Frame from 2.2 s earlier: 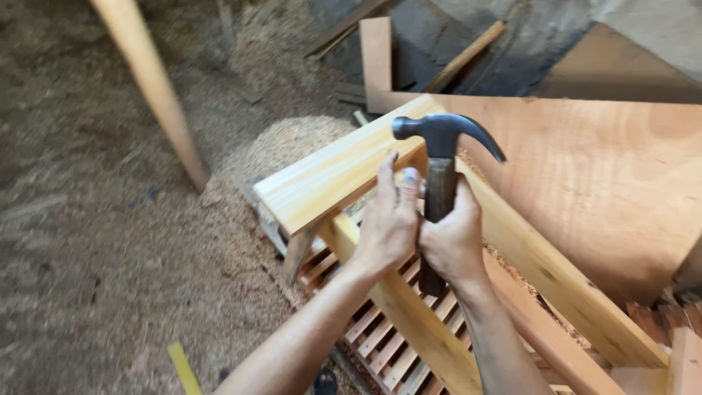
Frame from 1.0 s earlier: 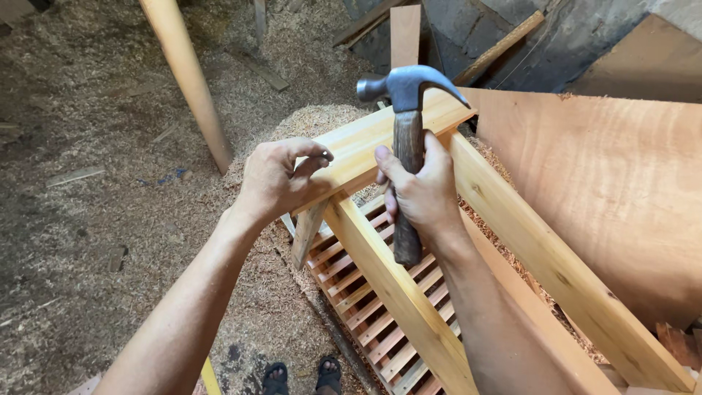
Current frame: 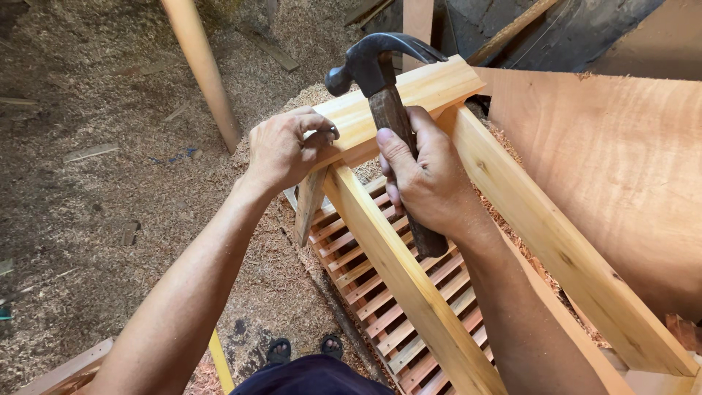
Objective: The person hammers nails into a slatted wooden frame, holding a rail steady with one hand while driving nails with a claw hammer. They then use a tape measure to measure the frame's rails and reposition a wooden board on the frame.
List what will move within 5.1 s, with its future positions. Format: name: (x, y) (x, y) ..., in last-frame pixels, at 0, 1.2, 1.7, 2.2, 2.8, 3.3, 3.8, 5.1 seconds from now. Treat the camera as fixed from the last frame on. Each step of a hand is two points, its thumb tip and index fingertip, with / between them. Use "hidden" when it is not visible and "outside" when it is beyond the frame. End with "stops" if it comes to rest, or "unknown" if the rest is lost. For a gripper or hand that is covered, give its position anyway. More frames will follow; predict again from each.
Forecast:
claw hammer with dark wooden handle: (391, 116) (432, 69) (406, 99) (419, 84) (508, 53) (428, 66) (404, 135) (485, 91)
left hand: (328, 135)/(333, 136) (334, 146)/(335, 145) (329, 142)/(333, 144) (337, 142)/(339, 144) (337, 146)/(336, 148) (334, 147)/(333, 151) (326, 185)/(325, 155) (311, 177)/(314, 150)
right hand: (379, 130)/(379, 135) (414, 91)/(415, 40) (393, 119)/(395, 83) (403, 117)/(411, 67) (457, 87)/(486, 21) (396, 98)/(404, 62) (395, 146)/(400, 125) (479, 75)/(482, 94)

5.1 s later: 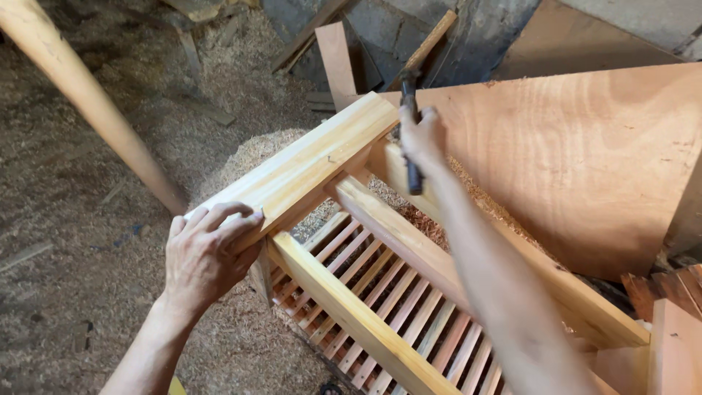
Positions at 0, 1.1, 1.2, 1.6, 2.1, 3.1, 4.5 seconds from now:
claw hammer with dark wooden handle: (409, 118) (373, 158) (373, 157) (393, 95) (393, 124) (421, 93) (424, 113)
left hand: (259, 243)/(256, 216) (285, 156)/(264, 156) (314, 148)/(283, 154) (322, 144)/(288, 166) (319, 145)/(289, 176) (402, 64)/(409, 123) (376, 125)/(379, 122)
right hand: (400, 106)/(407, 122) (369, 159)/(378, 163) (370, 161)/(378, 165) (390, 97)/(385, 101) (384, 142)/(388, 152) (389, 111)/(409, 99) (408, 115)/(416, 127)

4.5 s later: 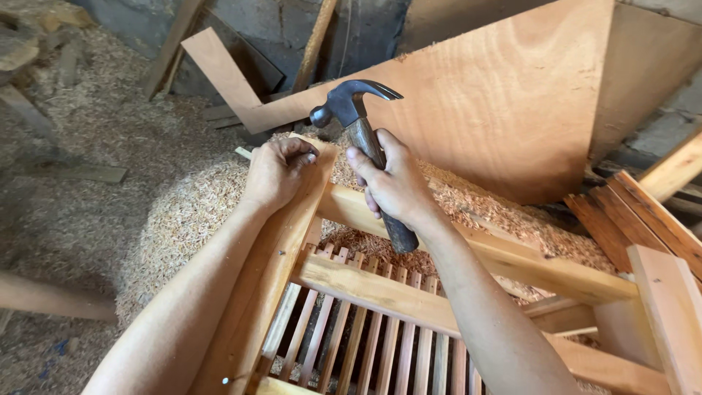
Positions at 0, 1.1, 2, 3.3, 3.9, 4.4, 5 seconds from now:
claw hammer with dark wooden handle: (365, 143) (359, 147) (384, 155) (372, 114) (366, 146) (362, 149) (358, 144)
steel nail: (311, 158) (305, 172) (303, 174) (313, 174) stops
left hand: (310, 158)/(311, 153) (296, 167)/(298, 166) (306, 162)/(308, 159) (321, 167)/(325, 164) (311, 165)/(316, 161) (310, 163)/(312, 158) (308, 163)/(311, 158)
right hand: (349, 151)/(361, 159) (348, 154)/(351, 158) (372, 158)/(380, 167) (361, 131)/(367, 102) (355, 153)/(354, 138) (350, 153)/(349, 139) (348, 149)/(349, 137)

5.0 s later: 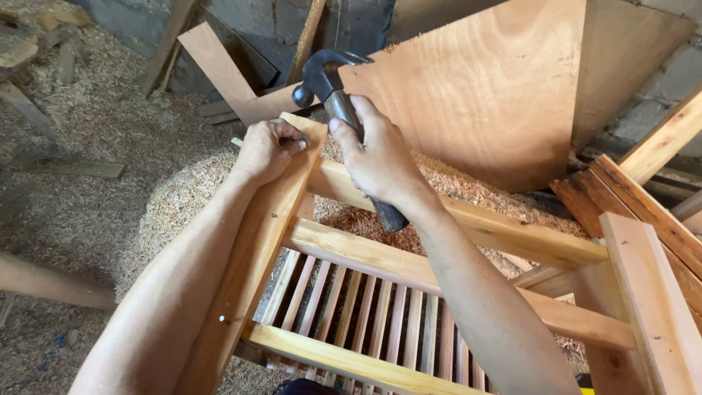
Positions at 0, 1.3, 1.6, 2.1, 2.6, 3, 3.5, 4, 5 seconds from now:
claw hammer with dark wooden handle: (344, 117) (350, 136) (363, 148) (366, 136) (376, 164) (348, 145) (341, 141) (344, 141) (344, 133)
left hand: (301, 145)/(303, 141) (306, 153)/(284, 124) (306, 188)/(265, 134) (293, 178)/(283, 152) (297, 178)/(294, 155) (290, 173)/(276, 150) (286, 174)/(280, 153) (288, 176)/(280, 155) (298, 176)/(293, 160)
right hand: (335, 121)/(336, 111) (340, 144)/(342, 124) (350, 148)/(351, 141) (355, 122)/(352, 125) (379, 144)/(368, 150) (325, 136)/(333, 142) (321, 137)/(326, 138) (321, 138)/(331, 135) (334, 147)/(337, 123)

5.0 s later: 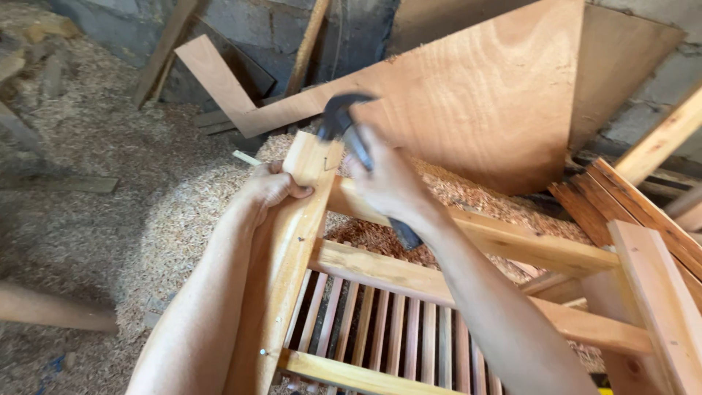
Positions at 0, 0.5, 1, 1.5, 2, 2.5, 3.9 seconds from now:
claw hammer with dark wooden handle: (360, 149) (391, 123) (422, 66) (410, 86) (383, 162) (351, 208) (328, 311)
left hand: (309, 191)/(302, 174) (307, 192)/(298, 175) (306, 194)/(297, 173) (305, 193)/(298, 171) (293, 189)/(267, 159) (279, 346)/(193, 308) (271, 321)/(193, 298)
right hand: (351, 164)/(352, 140) (359, 122)/(364, 85) (370, 107)/(371, 99) (389, 102)/(407, 62) (373, 164)/(380, 146) (341, 221)/(336, 207) (325, 325)/(316, 294)

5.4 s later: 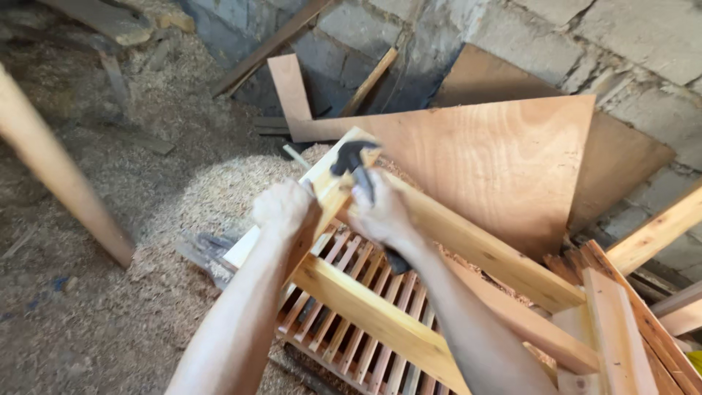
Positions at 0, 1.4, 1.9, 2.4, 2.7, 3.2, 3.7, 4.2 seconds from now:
claw hammer with dark wooden handle: (365, 187) (382, 196) (493, 322) outside outside (663, 379) (610, 313) (667, 340)
left hand: (307, 178)/(295, 201) (307, 179)/(292, 195) (442, 247)/(441, 228) (542, 320)/(521, 300) (534, 324)/(516, 304) (587, 310)/(578, 269) (582, 311)/(591, 281) (587, 329)/(583, 292)
right hand: (354, 187)/(356, 178) (374, 196)/(382, 196) (472, 326)/(485, 328) outside outside outside/(678, 366) (642, 331)/(637, 331) (664, 333)/(698, 336)

